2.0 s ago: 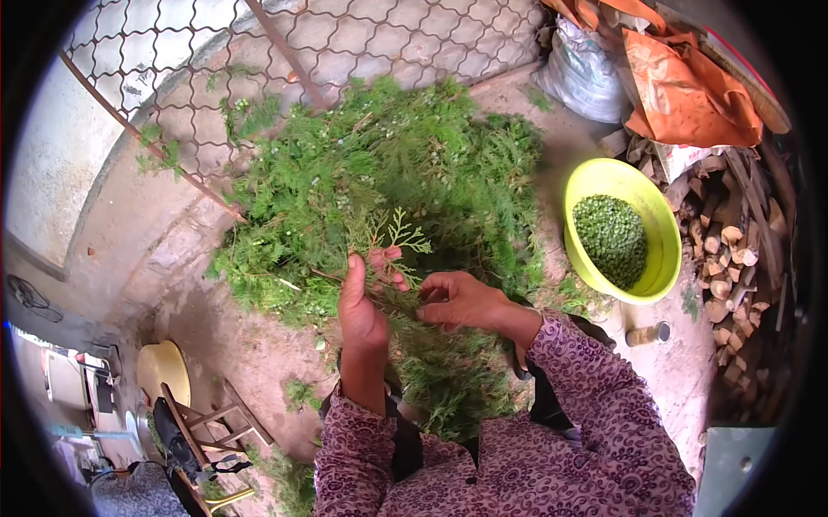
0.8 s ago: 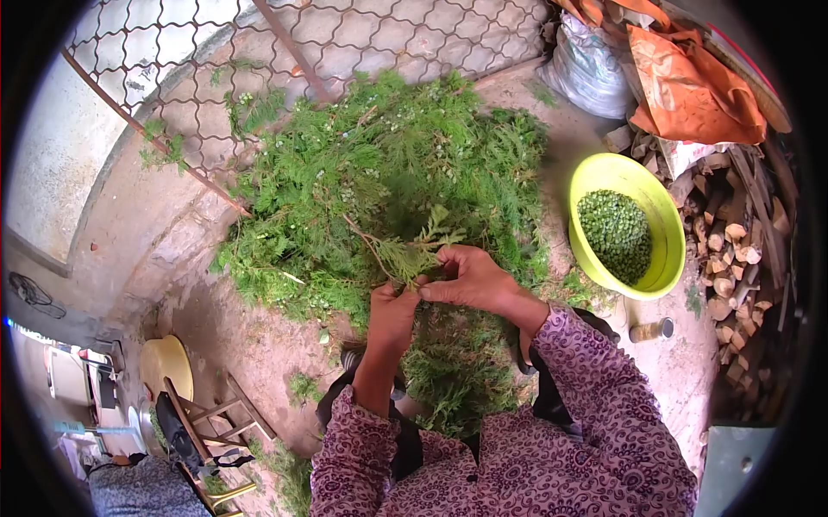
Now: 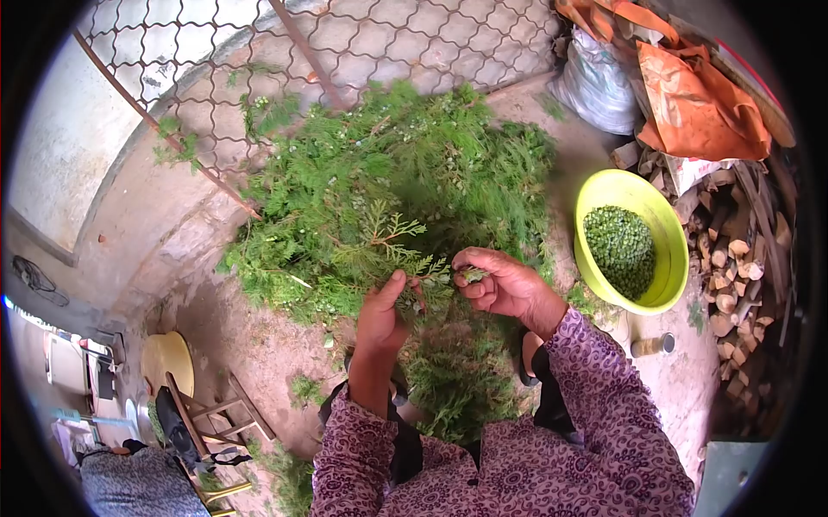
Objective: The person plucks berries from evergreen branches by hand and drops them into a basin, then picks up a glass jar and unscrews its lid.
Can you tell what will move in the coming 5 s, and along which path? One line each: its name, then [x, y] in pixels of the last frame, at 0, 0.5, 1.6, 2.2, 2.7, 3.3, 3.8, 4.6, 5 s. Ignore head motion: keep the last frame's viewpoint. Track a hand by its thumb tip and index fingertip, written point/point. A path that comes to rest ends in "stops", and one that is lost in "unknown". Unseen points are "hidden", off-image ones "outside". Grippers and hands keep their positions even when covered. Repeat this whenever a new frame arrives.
small evergreen sprig with brown stem: [386, 252] [390, 259] [397, 263] [367, 257] [364, 249] [391, 247] [400, 253] [371, 255] [375, 248]
left hand: [397, 270]/[404, 274] [409, 281]/[408, 275] [412, 279]/[415, 281] [367, 264]/[384, 264] [371, 261]/[382, 259] [405, 259]/[413, 259] [420, 271]/[420, 266] [382, 268]/[379, 257] [390, 265]/[389, 260]
right hand: [470, 256]/[464, 262] [441, 284]/[433, 275] [441, 306]/[435, 316] [600, 195]/[605, 178] [528, 217]/[528, 209] [442, 283]/[435, 272] [454, 278]/[450, 269] [453, 267]/[450, 265] [441, 272]/[437, 270]

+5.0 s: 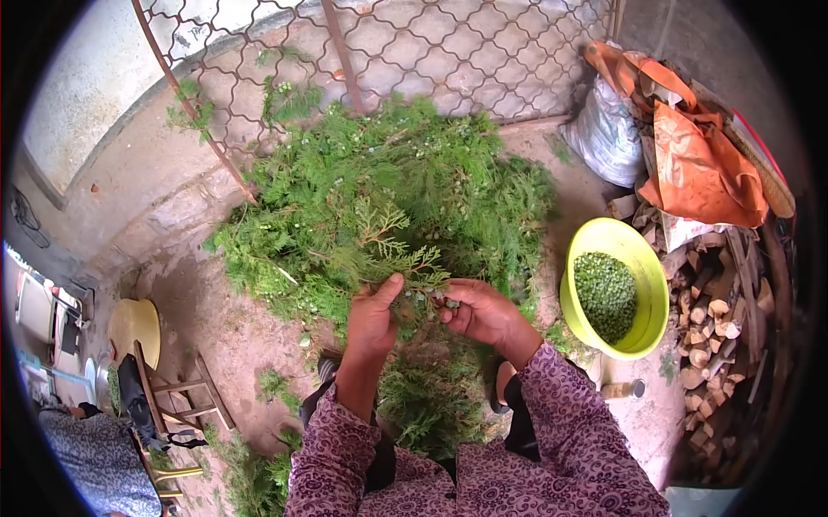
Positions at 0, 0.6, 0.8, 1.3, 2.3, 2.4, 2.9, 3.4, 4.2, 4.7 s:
small evergreen sprig with brown stem: [386, 256] [377, 257] [357, 246] [380, 255] [395, 261] [395, 261] [399, 264] [378, 260] [408, 268] [360, 295]
left hand: [399, 275]/[397, 270] [391, 273]/[391, 269] [366, 264]/[370, 260] [392, 267]/[391, 264] [410, 278]/[411, 269] [414, 281]/[411, 270] [414, 283]/[416, 282] [401, 275]/[399, 277] [429, 290]/[431, 288] [364, 299]/[362, 299]
right hand: [447, 290]/[442, 287] [442, 310]/[434, 306] [455, 305]/[444, 306] [439, 297]/[432, 307] [432, 295]/[431, 285] [432, 297]/[430, 286] [438, 300]/[435, 292] [452, 306]/[450, 307] [445, 305]/[443, 302] [605, 258]/[606, 249]

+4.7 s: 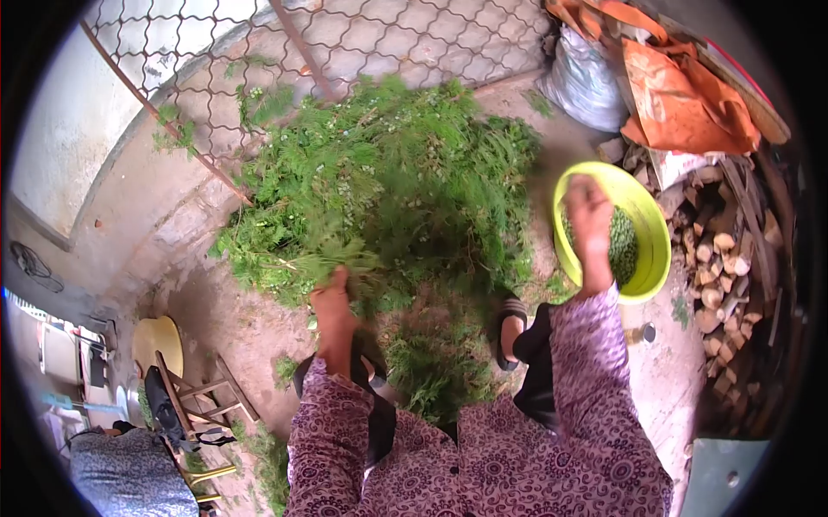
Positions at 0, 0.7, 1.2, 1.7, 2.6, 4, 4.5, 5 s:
bushy evergreen branch with berries: hidden hidden hidden hidden [406, 262] [406, 262] [397, 259] [408, 279]
left hand: [341, 264]/[340, 265] [276, 503]/[278, 511] [266, 444]/[254, 439] [291, 378]/[292, 375] [424, 322]/[426, 316] [443, 306]/[449, 295] [391, 281]/[383, 278] [398, 303]/[400, 305]
right hand: [569, 190]/[568, 180] [598, 226]/[593, 234] [542, 237]/[542, 239] [536, 249]/[537, 255] [436, 292]/[437, 296] [443, 289]/[439, 296] [439, 301]/[440, 310] [441, 303]/[442, 311]

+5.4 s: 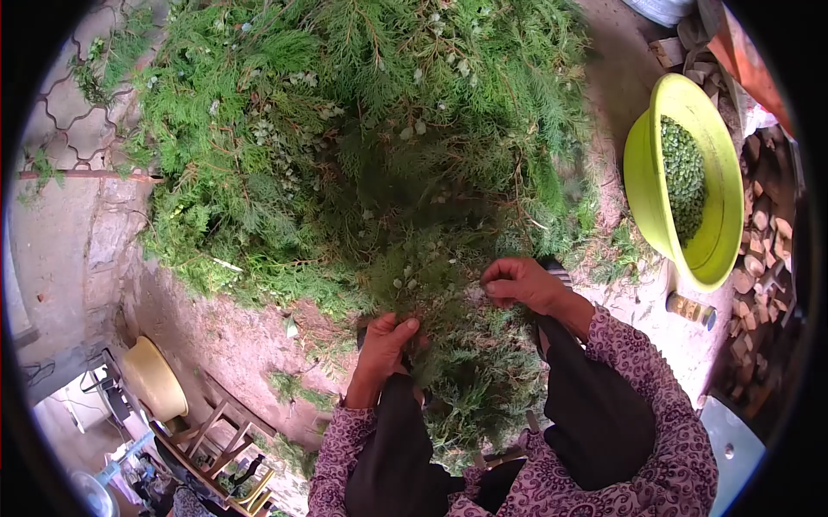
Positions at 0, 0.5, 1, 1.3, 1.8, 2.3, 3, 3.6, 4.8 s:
bushy evergreen branch with berries: [417, 274] [431, 271] [439, 269] [443, 268] [437, 271] [449, 276] [449, 275] [475, 281] hidden
left hand: [414, 320]/[416, 313] [430, 315]/[436, 308] [442, 312]/[442, 305] [443, 310]/[444, 304] [429, 309]/[427, 310] [445, 316]/[438, 316] [444, 315]/[442, 314] [462, 347]/[451, 325] unknown
right hand: [489, 287]/[486, 288] [477, 293]/[474, 277] [475, 304]/[481, 292] [477, 298]/[489, 295] [502, 274]/[494, 273] [486, 292]/[485, 293] [484, 326]/[475, 312] [492, 323]/[483, 316] outside/[694, 472]

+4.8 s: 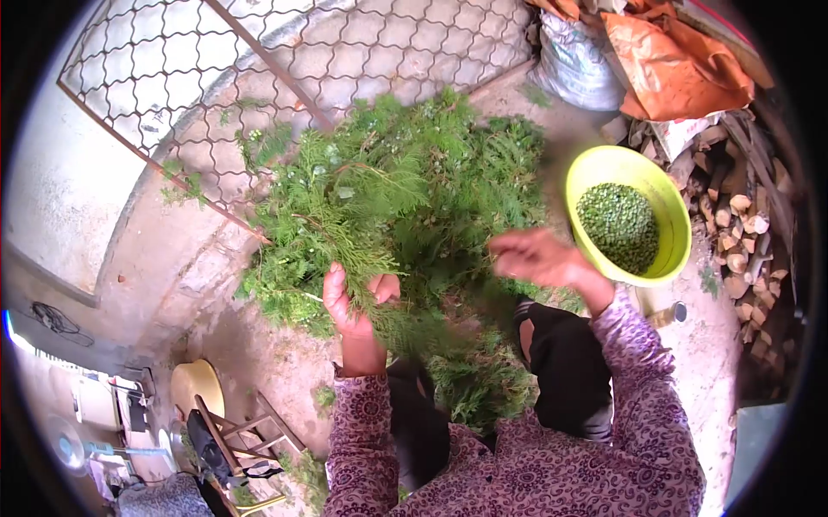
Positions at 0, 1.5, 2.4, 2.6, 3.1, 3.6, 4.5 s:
bushy evergreen branch with berries: [360, 226] [376, 266] [385, 270] [367, 260] [351, 253] [364, 264] [406, 268]
left hand: [335, 270]/[346, 260] [406, 301]/[409, 284] [405, 303]/[406, 300] [407, 297]/[408, 300] [393, 300]/[390, 293] [407, 302]/[406, 298] [416, 299]/[415, 314]
right hand: [498, 269]/[493, 244] [426, 274]/[422, 266] [460, 207]/[459, 200] [433, 233]/[432, 229] [391, 301]/[395, 296] [400, 273]/[399, 254] [439, 207]/[439, 209]

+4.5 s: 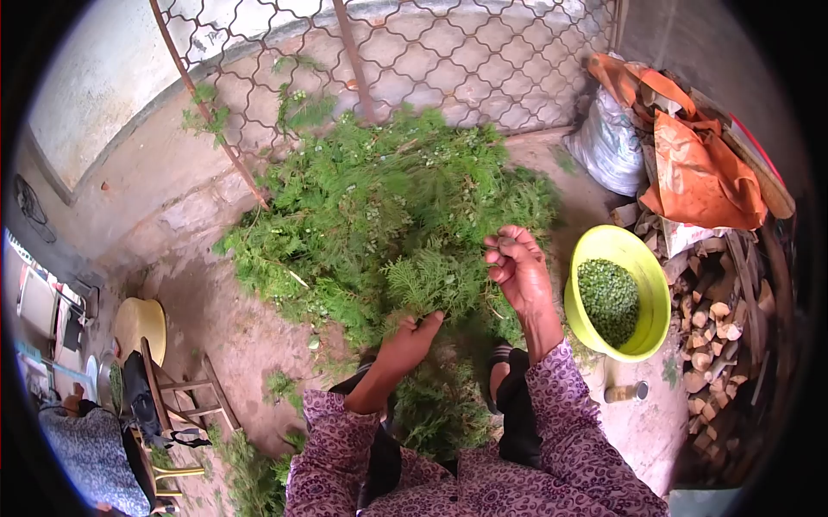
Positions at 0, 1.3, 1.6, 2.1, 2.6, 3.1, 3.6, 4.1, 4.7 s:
bushy evergreen branch with berries: [433, 282] [411, 281] [422, 287] [422, 286] [437, 287] [429, 258] [435, 243] [477, 267] [422, 282]
left hand: [436, 314]/[426, 328] [432, 315]/[433, 314] [423, 312]/[421, 308] [433, 313]/[430, 309] [435, 316]/[426, 312] [437, 313]/[431, 309] [443, 315]/[439, 298] [428, 288]/[418, 272] [430, 297]/[440, 291]
right hand: [501, 235]/[498, 237] [439, 288]/[443, 284] [491, 250]/[490, 240] [451, 293]/[451, 277] [514, 250]/[521, 242] [561, 260]/[554, 253] [451, 282]/[452, 272] [484, 288]/[468, 281] [441, 315]/[445, 285]

